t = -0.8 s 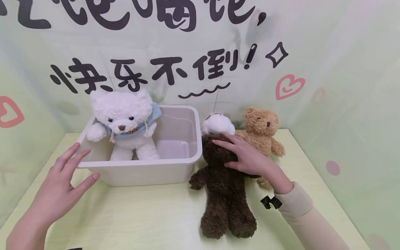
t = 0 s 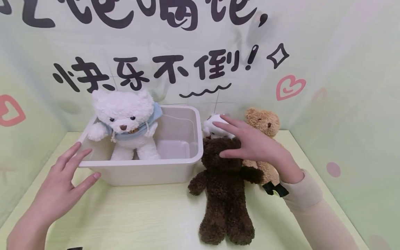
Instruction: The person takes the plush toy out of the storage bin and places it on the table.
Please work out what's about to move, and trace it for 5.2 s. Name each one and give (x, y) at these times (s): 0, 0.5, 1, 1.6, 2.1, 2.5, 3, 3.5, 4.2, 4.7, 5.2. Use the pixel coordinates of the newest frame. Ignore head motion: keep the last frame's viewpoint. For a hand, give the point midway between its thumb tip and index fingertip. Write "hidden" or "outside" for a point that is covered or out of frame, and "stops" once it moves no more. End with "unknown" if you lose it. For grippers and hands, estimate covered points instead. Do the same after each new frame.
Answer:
white teddy bear in blue hoodie: (129, 128) (129, 128) (129, 128) (129, 128) (129, 128) (127, 137) (129, 136) (130, 132) (133, 130) (133, 124) (143, 116)
right hand: (210, 139) (173, 125) (140, 104) (120, 105) (106, 113) (107, 126) (107, 125) (108, 122) (116, 122) (113, 115) (127, 102)

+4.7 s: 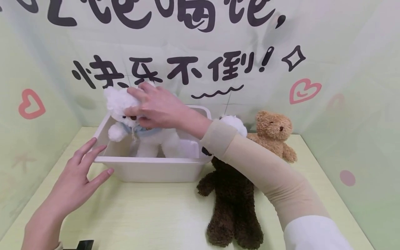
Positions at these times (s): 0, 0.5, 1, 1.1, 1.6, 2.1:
white teddy bear in blue hoodie: (146, 124) (157, 116) (166, 110) (168, 105) (184, 85) (201, 75)
right hand: (129, 115) (144, 103) (154, 94) (157, 87) (178, 61) (202, 45)

